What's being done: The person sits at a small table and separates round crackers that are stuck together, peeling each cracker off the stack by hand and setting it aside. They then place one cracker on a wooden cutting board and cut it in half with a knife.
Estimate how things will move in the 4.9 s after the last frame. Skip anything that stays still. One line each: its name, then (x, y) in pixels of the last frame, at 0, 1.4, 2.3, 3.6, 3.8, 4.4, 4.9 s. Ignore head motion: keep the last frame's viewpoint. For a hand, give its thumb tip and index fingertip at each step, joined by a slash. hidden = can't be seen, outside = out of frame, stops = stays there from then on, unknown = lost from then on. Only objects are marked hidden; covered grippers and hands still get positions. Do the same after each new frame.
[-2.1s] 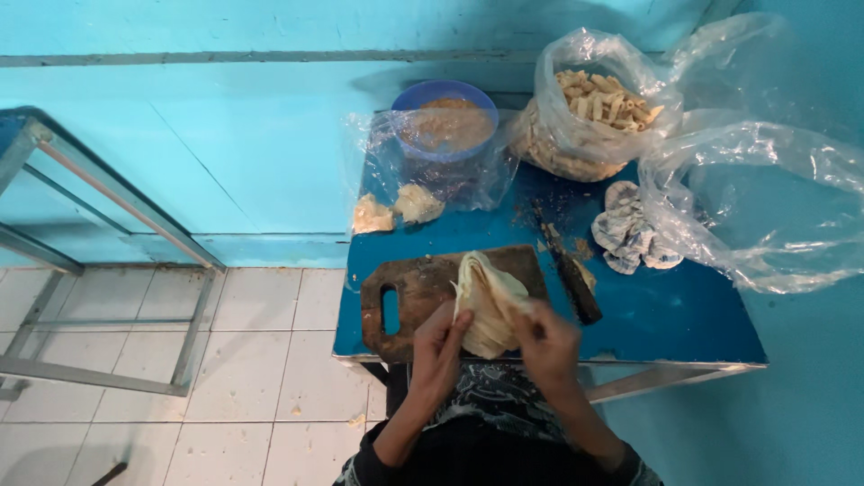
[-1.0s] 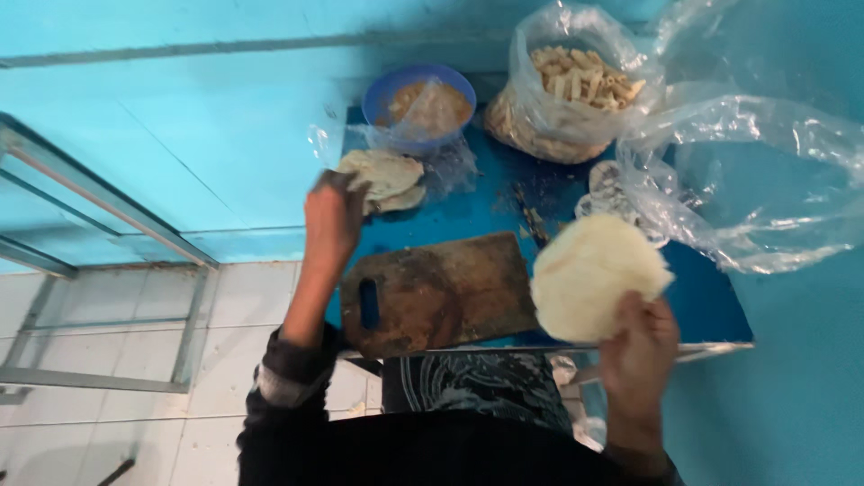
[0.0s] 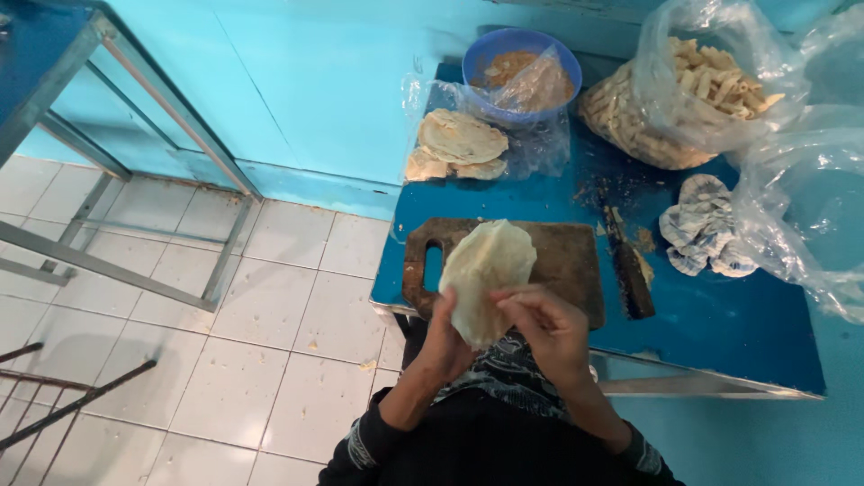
stack of pale round crackers: (486, 279) (520, 271) (512, 295) (520, 295) (516, 293) (504, 312) (502, 292)
left hand: (446, 286)/(487, 276) (506, 298)/(511, 291) (513, 304)/(511, 283) (513, 321)/(504, 303) (499, 319)/(499, 306) (481, 296)/(489, 284) (484, 308)/(483, 285)
right hand: (515, 303)/(506, 297) (546, 294)/(529, 286) (535, 311)/(535, 299) (523, 323)/(527, 317) (524, 321)/(522, 315) (531, 307)/(546, 295) (531, 310)/(534, 276)

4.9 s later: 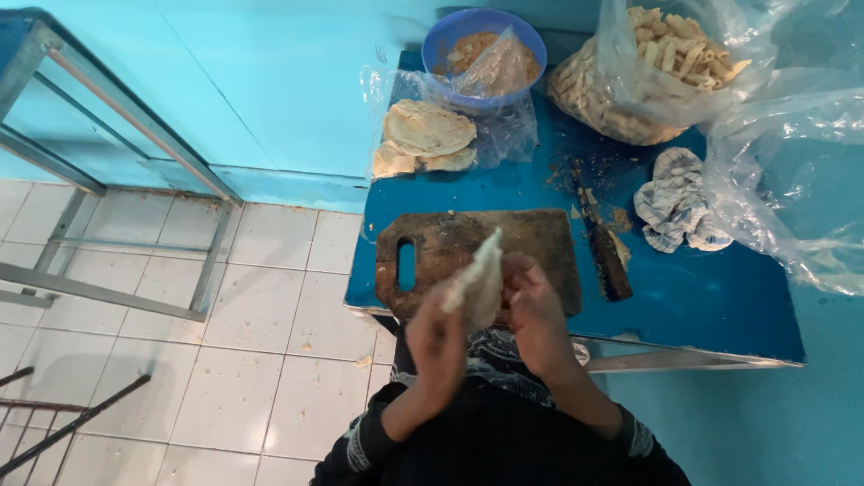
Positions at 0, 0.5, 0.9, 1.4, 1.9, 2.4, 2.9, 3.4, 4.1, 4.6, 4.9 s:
stack of pale round crackers: (478, 283) (460, 293) (477, 290) (475, 293) (462, 302) (352, 288) (347, 298) (375, 288) (461, 262) (470, 268) (476, 269)
thin round cracker: hidden hidden hidden (511, 272) (503, 294) (583, 261) (452, 253) (456, 258) (439, 244) stops
left hand: (459, 302)/(457, 279) (447, 302)/(451, 282) (484, 315)/(470, 286) (488, 317)/(482, 289) (448, 299)/(453, 283) (307, 291)/(323, 271) (305, 298)/(320, 280) (327, 291)/(356, 269) (408, 276)/(448, 257) (442, 301)/(453, 283) (468, 311)/(473, 293)
right hand: (509, 300)/(511, 265) (494, 297)/(508, 289) (487, 297)/(499, 275) (498, 288)/(506, 271) (516, 286)/(514, 263) (640, 247)/(624, 232) (488, 291)/(481, 284) (514, 296)/(509, 282) (462, 324)/(462, 304) (469, 312)/(472, 298) (474, 314)/(482, 303)

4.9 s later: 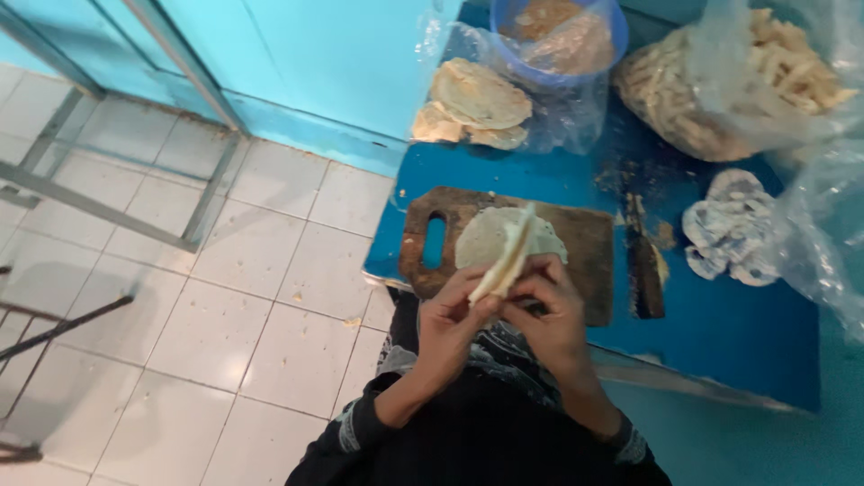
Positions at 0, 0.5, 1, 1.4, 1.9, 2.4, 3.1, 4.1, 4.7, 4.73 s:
stack of pale round crackers: (506, 259) (505, 261) (489, 269) (490, 273) (487, 269) (467, 283) (373, 259) (471, 250) (488, 247) (488, 248)
thin round cracker: hidden hidden hidden (527, 278) (532, 273) (536, 287) (519, 245) (537, 241) stops
left hand: (491, 302)/(499, 284) (490, 298)/(502, 282) (494, 298)/(490, 272) (486, 288)/(489, 277) (487, 283)/(483, 279) (443, 274)/(452, 263) (328, 258)/(337, 232) (412, 257)/(451, 239) (480, 295)/(474, 256) (477, 293)/(475, 256)
right hand: (494, 305)/(504, 295) (497, 314)/(502, 302) (517, 292)/(525, 285) (504, 291)/(522, 263) (521, 271)/(530, 260) (543, 263)/(533, 246) (534, 266)/(516, 253) (475, 297)/(476, 281) (488, 302)/(492, 292) (487, 303)/(493, 294)

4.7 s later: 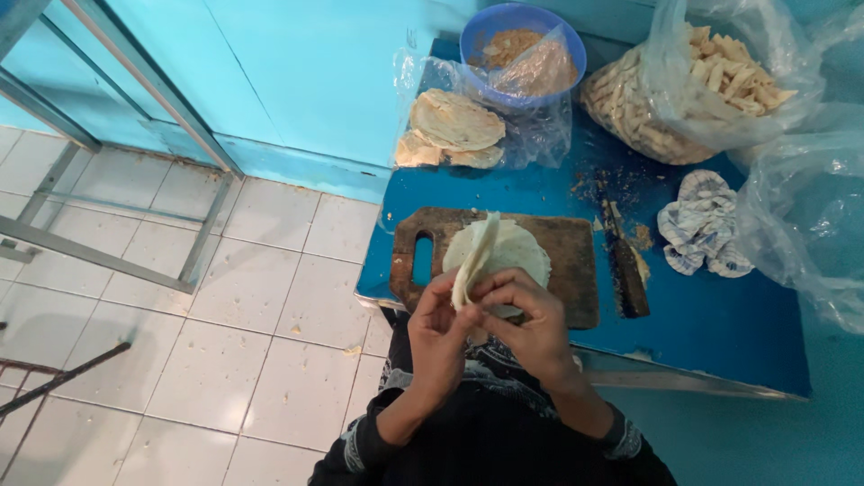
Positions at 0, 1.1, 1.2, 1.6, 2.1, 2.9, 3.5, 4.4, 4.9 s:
stack of pale round crackers: (474, 262) (465, 294) (455, 283) (462, 152) (494, 166) stops
thin round cracker: hidden (526, 296) (535, 295) (640, 275) (529, 281) (500, 286) (528, 267) (510, 270) (498, 275)
left hand: (467, 307)/(463, 272) (450, 295)/(457, 278) (424, 286)/(427, 265) (427, 157)/(394, 127) (459, 251)/(491, 231) (449, 274)/(468, 265) (480, 241)/(474, 220) (470, 256)/(470, 228) (479, 265)/(481, 246)
right hand: (479, 315)/(483, 306) (511, 277)/(511, 262) (543, 272)/(535, 263) (658, 266)/(638, 249) (511, 323)/(517, 289) (512, 301)/(511, 274) (543, 257)/(551, 235) (525, 260)/(534, 244) (466, 188)/(479, 168)

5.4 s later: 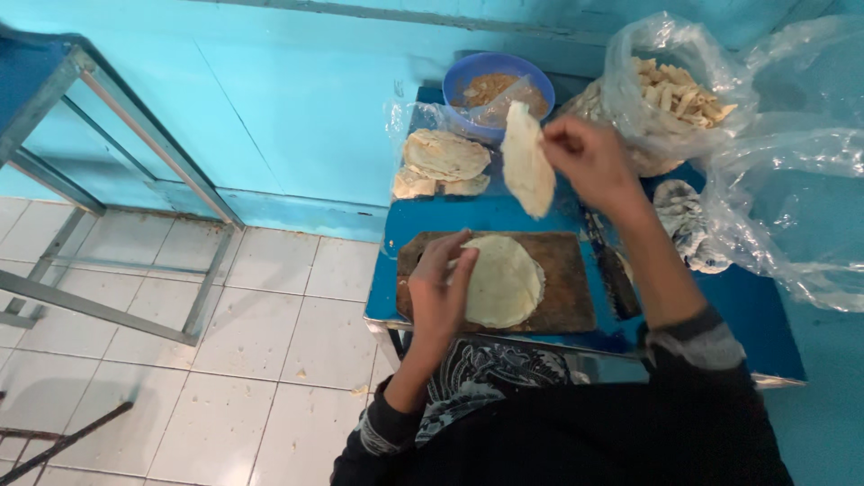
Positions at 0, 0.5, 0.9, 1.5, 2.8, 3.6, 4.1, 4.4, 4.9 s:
stack of pale round crackers: (527, 159) (495, 258) (502, 274) (532, 290) (518, 344) (488, 337) (327, 328) (349, 320) (354, 321)
thin round cracker: hidden hidden hidden hidden (553, 329) (537, 312) (607, 265) (516, 224) (494, 279)
left hand: (469, 252)/(463, 229) (452, 286)/(485, 268) (485, 309)/(493, 290) (508, 329)/(491, 290) (494, 339)/(500, 317) (451, 336)/(461, 315) (288, 355)/(290, 329) (311, 339)/(317, 316) (321, 335)/(327, 316)
right hand: (540, 144)/(540, 141) (494, 316)/(506, 292) (509, 332)/(524, 304) (530, 318)/(536, 312) (541, 306)/(550, 298) (572, 289)/(550, 278) (611, 235)/(607, 230) (525, 262)/(514, 254) (506, 313)/(492, 302)

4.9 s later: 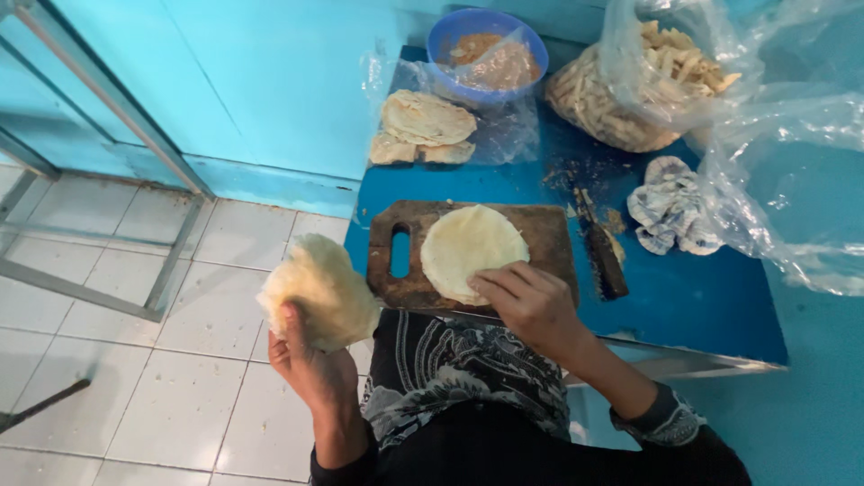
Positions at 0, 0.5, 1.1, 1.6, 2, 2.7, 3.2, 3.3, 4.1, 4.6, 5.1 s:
stack of pale round crackers: (320, 293) (418, 296) (419, 275) (428, 294) (444, 290) (438, 300) (449, 305) (450, 301) (455, 306) (458, 323) (454, 331)
left hand: (284, 308)/(293, 288) (398, 321)/(404, 295) (432, 320)/(411, 313) (410, 319)/(408, 311) (431, 326)/(441, 317) (431, 330)/(430, 322) (447, 337)/(443, 320) (455, 342)/(443, 322) (425, 334)/(419, 309) (449, 345)/(447, 330) (438, 328)/(431, 322)
right hand: (486, 290)/(471, 277) (432, 328)/(436, 309) (448, 336)/(451, 323) (458, 314)/(453, 311) (458, 323)/(455, 325) (464, 312)/(461, 310) (464, 321)/(469, 313) (462, 330)/(470, 316) (465, 318)/(474, 309) (468, 328)/(475, 295) (465, 315)/(468, 303)

